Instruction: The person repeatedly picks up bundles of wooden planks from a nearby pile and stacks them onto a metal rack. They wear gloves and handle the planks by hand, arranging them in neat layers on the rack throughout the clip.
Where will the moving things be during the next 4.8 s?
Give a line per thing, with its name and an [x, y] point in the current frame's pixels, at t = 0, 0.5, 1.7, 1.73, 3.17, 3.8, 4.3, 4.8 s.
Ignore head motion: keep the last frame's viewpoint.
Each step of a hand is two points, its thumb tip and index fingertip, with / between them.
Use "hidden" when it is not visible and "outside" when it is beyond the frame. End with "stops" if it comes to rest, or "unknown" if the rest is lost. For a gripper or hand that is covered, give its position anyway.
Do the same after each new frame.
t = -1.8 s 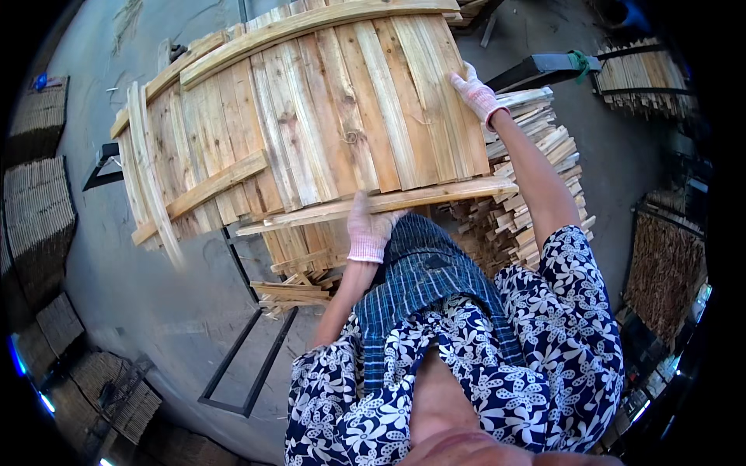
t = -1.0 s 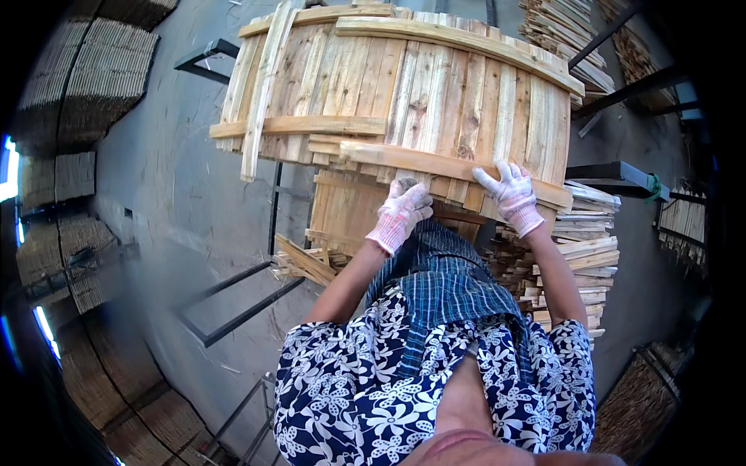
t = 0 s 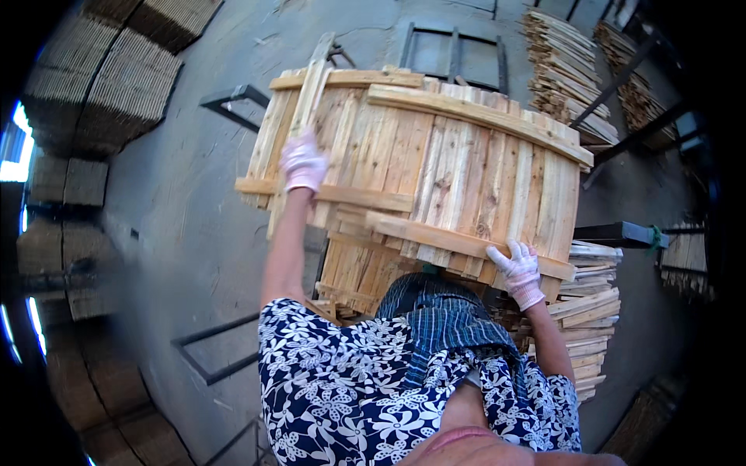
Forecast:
pair of pale wooden slats: [302, 130] [399, 147] [465, 197] [461, 201] [469, 192] stops
bundle of wooden planks: hidden hidden hidden hidden [564, 311] [561, 318] [555, 321] [529, 335]
left hand: [328, 157]/[311, 133] [397, 171]/[385, 137] [458, 197]/[447, 169] [455, 199]/[445, 171] [523, 325]/[522, 320] [540, 326]/[533, 321] [541, 330]/[539, 326] [541, 331]/[530, 336]
right hand: [504, 264]/[489, 250] [532, 236]/[528, 214] [537, 288]/[544, 278] [529, 308]/[535, 300] [564, 311]/[564, 324] [560, 323]/[561, 338] [552, 328]/[550, 342] [526, 344]/[530, 338]

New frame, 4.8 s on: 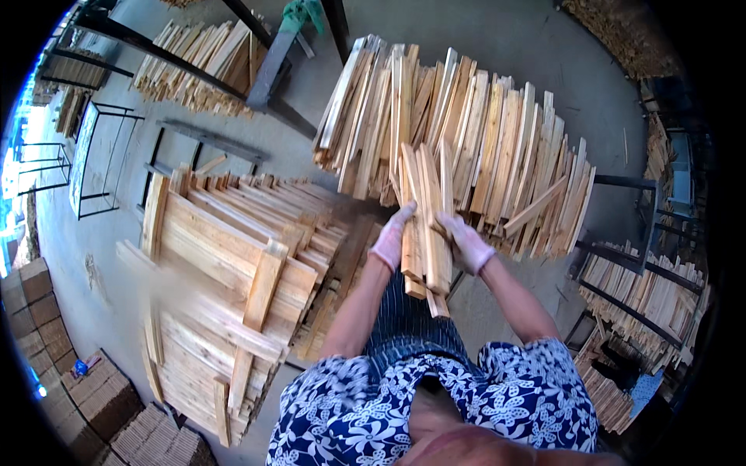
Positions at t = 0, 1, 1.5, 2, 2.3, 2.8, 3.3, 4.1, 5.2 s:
bundle of wooden planks: [425, 224] [432, 235] [240, 260] [185, 386] [195, 378] [196, 368] [197, 377] [200, 365] [201, 376]
left hand: [422, 211]/[430, 218] [439, 218]/[412, 206] [274, 300]/[210, 271] [185, 395]/[172, 382] [191, 395]/[185, 387] [204, 385]/[190, 388] [196, 386]/[182, 388] [204, 366]/[189, 366] [198, 387]/[197, 380]
right hand: [435, 236]/[434, 217] [441, 205]/[421, 213] [269, 275]/[252, 190] [179, 390]/[169, 364] [195, 369]/[184, 338] [199, 350]/[186, 327] [194, 365]/[178, 349] [199, 355]/[188, 348] [198, 376]/[191, 350]

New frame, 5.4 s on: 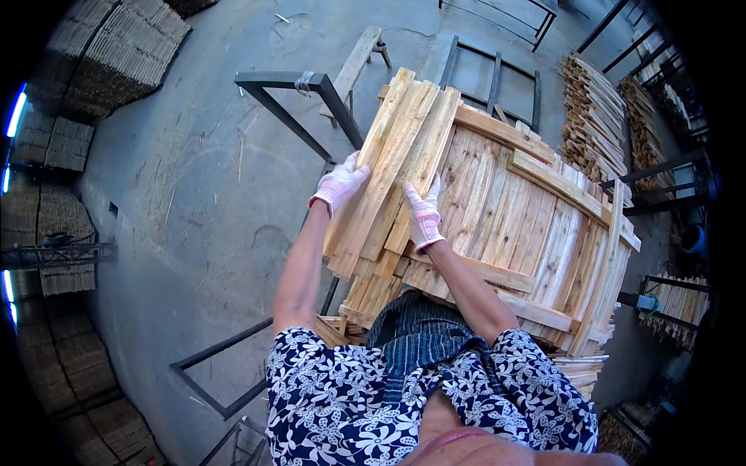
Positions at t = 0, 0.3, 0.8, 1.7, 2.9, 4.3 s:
bundle of wooden planks: [393, 172] [394, 174] [381, 162] [350, 148] hidden hidden
left hand: [371, 168]/[360, 152] [367, 170]/[355, 158] [389, 186]/[384, 164] [460, 189]/[455, 166] [536, 383]/[525, 384] [543, 393]/[542, 373]
right hand: [408, 184]/[436, 172] [408, 186]/[436, 173] [442, 215]/[459, 191] [510, 357]/[519, 353] [543, 393]/[539, 414] [534, 400]/[529, 384]

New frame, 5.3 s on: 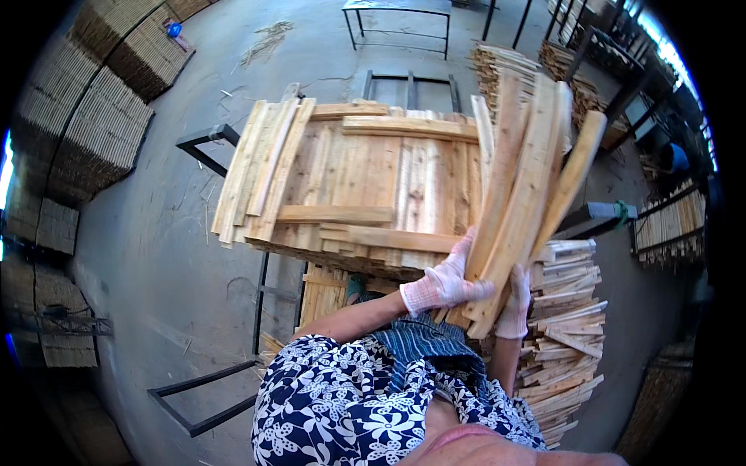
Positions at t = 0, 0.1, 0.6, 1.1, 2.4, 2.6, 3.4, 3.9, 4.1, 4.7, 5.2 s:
bundle of wooden planks: [263, 169] [263, 169] [263, 169] [259, 167] [279, 173] [284, 175] [289, 163] [278, 164] stops
bundle of wooden planks: [522, 198] [482, 177] [418, 173] [416, 174] [391, 151] [391, 151] [411, 144] [420, 144] [405, 134] [398, 138] [386, 142]
left hand: [493, 287]/[477, 229] [460, 252]/[439, 208] [377, 204]/[370, 193] [282, 202]/[274, 179] [239, 180]/[237, 178] [239, 181]/[238, 181] [284, 185]/[271, 166] [406, 151]/[388, 150] [398, 155]/[384, 149] [379, 175]/[368, 155] [347, 171]/[336, 158]
right hand: [518, 268]/[515, 252] [481, 233]/[481, 222] [446, 202]/[462, 208] [445, 190]/[456, 181] [324, 156]/[344, 145] [299, 154]/[316, 140] [443, 146]/[468, 136] [465, 156]/[475, 161] [416, 165]/[437, 143] [405, 158]/[414, 134] [393, 172]/[407, 146]

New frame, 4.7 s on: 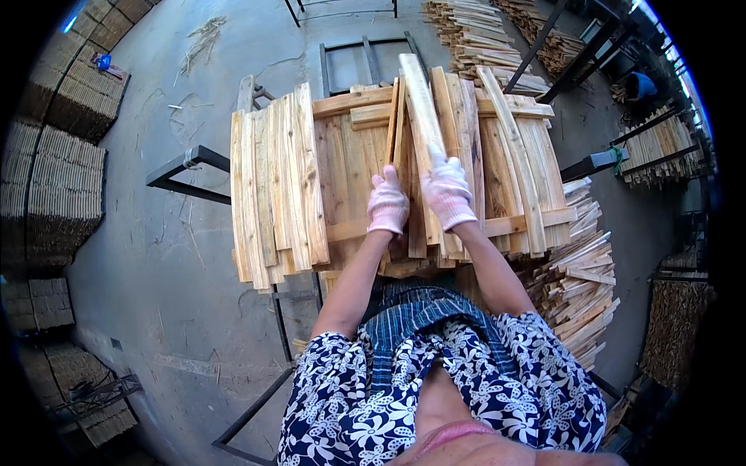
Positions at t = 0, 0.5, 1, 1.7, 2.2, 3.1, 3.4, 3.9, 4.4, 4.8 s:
bundle of wooden planks: [434, 161] [417, 163] [416, 162] [452, 162] [464, 172] [463, 170] [433, 166] [399, 176] [378, 179] [378, 177]
flat wooden slat: hidden hidden hidden hidden hidden [450, 159] [420, 156] [365, 161] [293, 198] [211, 235]
left hand: [398, 189]/[382, 168] [361, 187]/[343, 171] [353, 188]/[335, 160] [242, 227]/[230, 226] [414, 200]/[407, 179] [462, 185]/[435, 152] [434, 186]/[402, 149] [380, 187]/[352, 149] [294, 208]/[278, 187] [207, 215]/[212, 216]
right hand: [429, 172]/[436, 146] [414, 186]/[427, 157] [413, 180]/[431, 144] [354, 180]/[367, 153] [459, 173]/[471, 146] [473, 171]/[473, 154] [441, 168]/[443, 148] [410, 170]/[416, 151] [406, 167]/[413, 156] [417, 168]/[407, 174]

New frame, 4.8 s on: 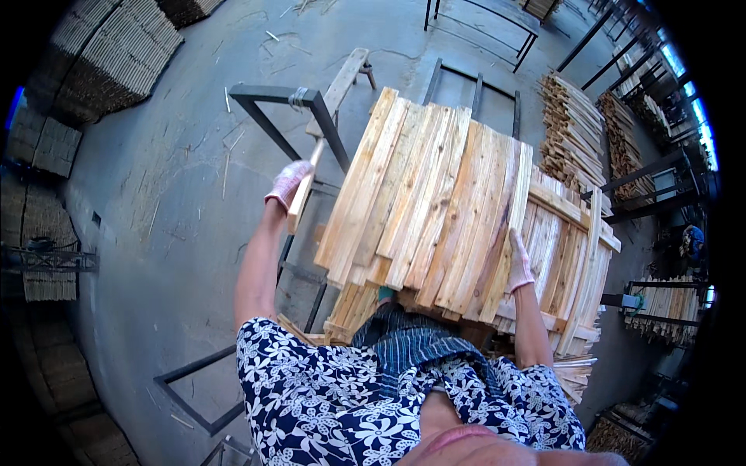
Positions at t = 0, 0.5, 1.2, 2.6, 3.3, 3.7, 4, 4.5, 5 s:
pair of pale wooden slats: [586, 270] [586, 270] [586, 270] [549, 239] [482, 217] stops
flat wooden slat: [304, 186] [325, 198] [393, 166] hidden hidden hidden hidden hidden hidden
left hand: [312, 166]/[314, 170] [344, 177]/[348, 182] [402, 156]/[395, 137] [340, 195]/[319, 184] [466, 231]/[461, 206] [551, 385]/[550, 378] [549, 364]/[554, 347] [546, 368]/[540, 354] [552, 376]/[545, 362]
right hand: [513, 232]/[499, 230] [508, 236]/[507, 230] [502, 208]/[522, 199] [533, 265]/[557, 247] [558, 307]/[575, 296] [534, 381]/[528, 386] [540, 378]/[529, 391] [537, 383]/[525, 389] [551, 390]/[540, 383]

